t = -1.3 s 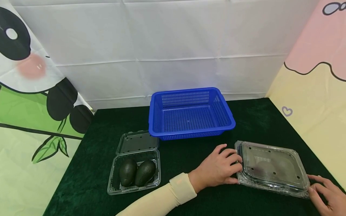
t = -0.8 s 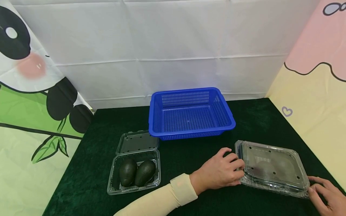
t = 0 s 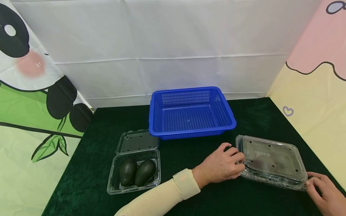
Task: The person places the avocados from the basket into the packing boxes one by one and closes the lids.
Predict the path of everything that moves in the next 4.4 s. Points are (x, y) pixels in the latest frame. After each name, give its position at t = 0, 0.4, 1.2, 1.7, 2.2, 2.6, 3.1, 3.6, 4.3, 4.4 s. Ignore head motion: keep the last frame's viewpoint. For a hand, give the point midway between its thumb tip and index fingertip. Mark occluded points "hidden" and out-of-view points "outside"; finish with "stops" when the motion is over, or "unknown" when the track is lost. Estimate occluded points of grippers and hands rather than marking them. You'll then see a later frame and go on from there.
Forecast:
right hand: (299, 184) (301, 184) (301, 183) (302, 183) (302, 183) (302, 181) (306, 176) (301, 162) (295, 161) (296, 162)

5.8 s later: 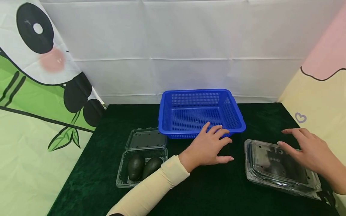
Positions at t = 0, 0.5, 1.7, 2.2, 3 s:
left hand: (227, 149) (213, 139) unknown
right hand: (274, 137) (264, 127) (230, 111) (220, 109) unknown

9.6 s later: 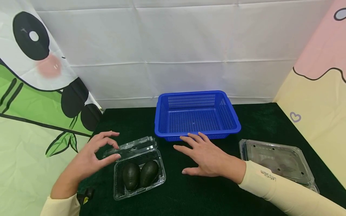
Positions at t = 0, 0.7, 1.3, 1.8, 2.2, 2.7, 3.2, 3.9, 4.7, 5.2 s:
small clear clamshell box with two avocados: (137, 167) (138, 171) (138, 171) (140, 162) stops
left hand: (113, 154) (114, 155) (124, 158) (131, 158) (132, 156) unknown

